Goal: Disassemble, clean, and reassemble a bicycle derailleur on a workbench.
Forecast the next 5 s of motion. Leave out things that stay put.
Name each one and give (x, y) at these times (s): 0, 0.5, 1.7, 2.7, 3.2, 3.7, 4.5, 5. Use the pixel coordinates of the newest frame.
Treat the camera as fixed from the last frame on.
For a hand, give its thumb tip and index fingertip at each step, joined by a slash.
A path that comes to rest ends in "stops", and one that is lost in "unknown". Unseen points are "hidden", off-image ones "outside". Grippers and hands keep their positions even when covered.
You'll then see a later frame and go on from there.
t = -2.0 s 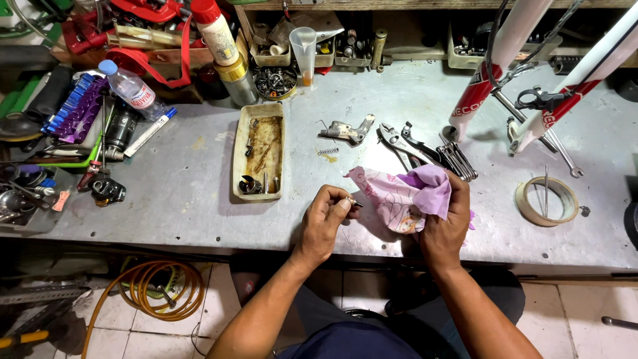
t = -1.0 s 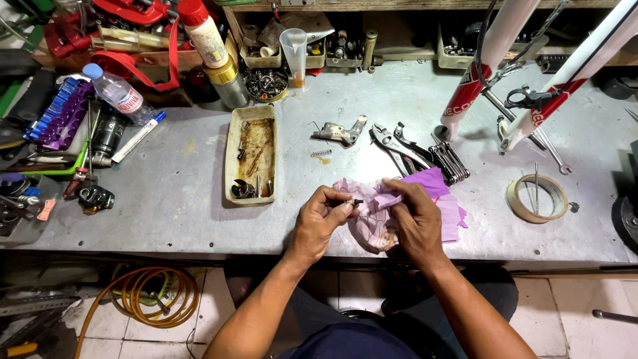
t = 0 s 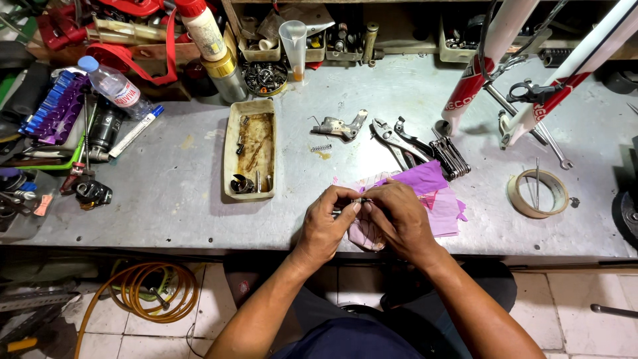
small metal piston: (359, 200) (361, 202) (360, 205) (355, 201) (352, 199) (352, 200) (347, 198) (347, 191)
left hand: (356, 204)/(357, 194) (357, 202)/(360, 197) (358, 209)/(358, 207) (351, 202)/(350, 205) (349, 200)/(350, 201) (352, 204)/(350, 201) (353, 200)/(348, 198) (346, 198)/(343, 198)
right hand: (363, 204)/(363, 197) (366, 206)/(366, 200) (366, 208)/(364, 200) (358, 207)/(359, 201) (359, 206)/(357, 196) (359, 208)/(358, 200) (354, 208)/(359, 201) (362, 192)/(363, 184)

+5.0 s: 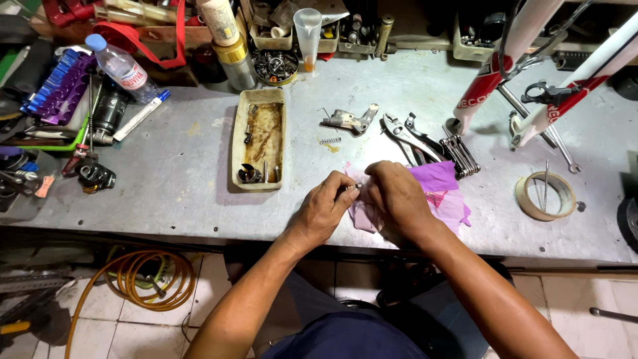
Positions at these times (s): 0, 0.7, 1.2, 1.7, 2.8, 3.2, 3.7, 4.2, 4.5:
purple and pink patterned rag: (419, 197) (401, 200) (391, 198) (392, 207) (420, 206) stops
small metal piston: (356, 185) (368, 205) (360, 198) (353, 190) stops
left hand: (355, 192)/(351, 192) (366, 208)/(366, 200) (371, 214)/(368, 209) (352, 197)/(354, 189) (356, 193)/(355, 192) stops
right hand: (370, 187)/(371, 180) (380, 165)/(375, 156) (359, 151)/(352, 139) (383, 181)/(388, 178) (363, 194)/(363, 189) (364, 194)/(363, 189) (362, 192)/(360, 188) (362, 188)/(360, 187) (363, 187)/(361, 186)

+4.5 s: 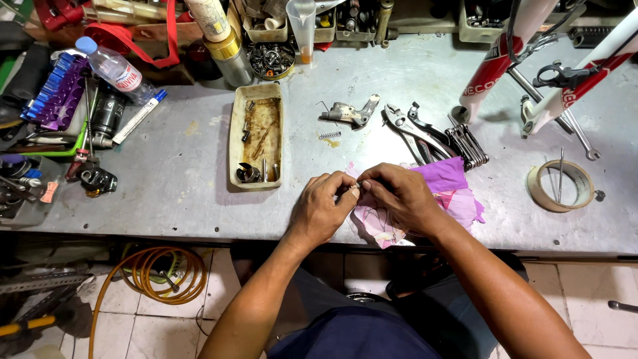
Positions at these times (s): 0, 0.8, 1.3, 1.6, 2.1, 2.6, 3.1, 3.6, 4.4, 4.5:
left hand: (359, 190)/(354, 189) (355, 188)/(352, 188) (356, 190)/(357, 189) (360, 192)/(359, 192) (355, 187)/(353, 196) (354, 187)/(351, 201) (357, 190)/(352, 200) (355, 187)/(356, 194) (359, 191)/(357, 203) (362, 189)/(359, 202)

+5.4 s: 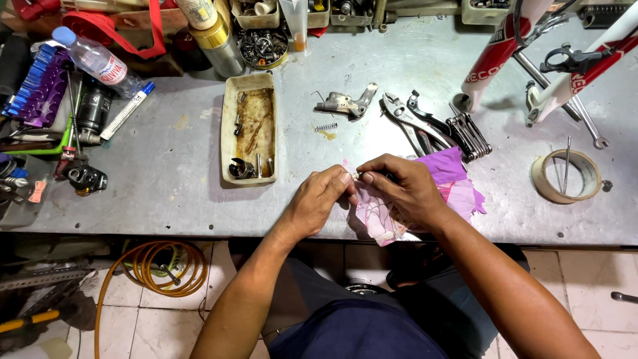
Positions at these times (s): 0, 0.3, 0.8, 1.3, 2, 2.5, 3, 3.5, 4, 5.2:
small metal piston: (356, 177) (354, 180) (356, 181) (356, 179) (359, 182) (357, 180) (357, 183) (356, 183) (360, 186) (359, 194)
left hand: (351, 173)/(355, 195) (349, 175)/(350, 197) (352, 177)/(350, 196) (354, 179)/(352, 193) (356, 184)/(352, 190) (352, 182)/(350, 182) (357, 186)/(353, 182) (356, 187)/(353, 180) (358, 187)/(359, 180) (359, 193)/(357, 188)
right hand: (365, 176)/(361, 171) (363, 179)/(362, 176) (361, 179)/(359, 175) (362, 184)/(362, 175) (363, 185)/(362, 179) (365, 181)/(364, 175) (363, 183)/(364, 183) (363, 183)/(363, 181) (365, 188)/(367, 180) (365, 148)/(365, 139)

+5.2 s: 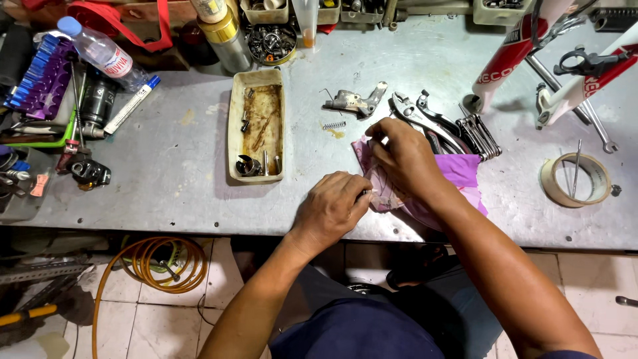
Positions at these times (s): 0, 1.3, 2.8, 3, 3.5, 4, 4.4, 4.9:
purple and pink patterned rag: (424, 184) (408, 215) (416, 216) (415, 216) (414, 216) (414, 216) (414, 215) (459, 202)
small metal piston: (370, 192) (364, 183) (365, 180) (364, 180) (361, 180) (363, 183) (366, 181) (350, 171)
left hand: (370, 192)/(367, 187) (361, 184)/(362, 179) (363, 184)/(362, 179) (363, 183)/(360, 179) (360, 183)/(359, 175) (363, 185)/(364, 176) (365, 184)/(365, 172) (349, 174)/(348, 168)
right hand: (375, 147)/(375, 137) (369, 191)/(369, 182) (376, 191)/(371, 178) (376, 189)/(371, 179) (374, 190)/(367, 181) (373, 184)/(371, 178) (375, 183)/(374, 180) (454, 150)/(454, 156)

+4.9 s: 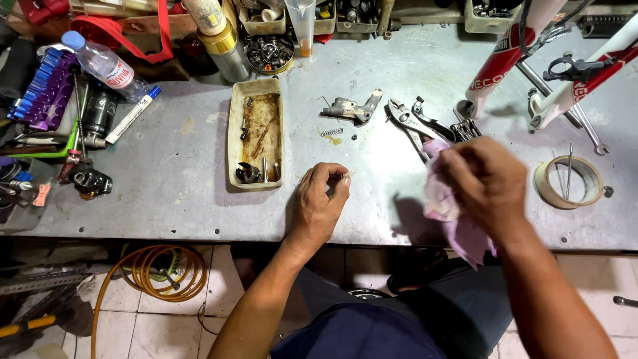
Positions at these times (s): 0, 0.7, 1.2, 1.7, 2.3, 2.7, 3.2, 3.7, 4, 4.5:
purple and pink patterned rag: (454, 204) (514, 164) stops
small metal piston: (347, 176) (350, 178) (352, 177) (355, 176) (373, 156) (384, 148) (385, 145) (387, 147) (375, 161) (371, 170)
silver metal lever body: (354, 109) (354, 109) (354, 109) (354, 109) (354, 109) (354, 109) (365, 100) (350, 119) (343, 161) (337, 179)
left hand: (346, 179)/(344, 172) (348, 179)/(345, 173) (346, 180)/(345, 171) (348, 180)/(348, 173) (350, 159)/(350, 149) (348, 120)/(358, 101) (344, 113)/(355, 98) (353, 146)/(343, 128) (344, 183)/(341, 166) (344, 198)/(348, 174)
right hand: (447, 154)/(448, 160) (367, 179)/(361, 168) (359, 177)/(358, 175) (365, 177)/(365, 178) (379, 162)/(381, 161) (393, 148)/(395, 148) (392, 146)/(395, 148) (396, 148)/(397, 148) (385, 162)/(385, 160) (380, 173)/(381, 168)

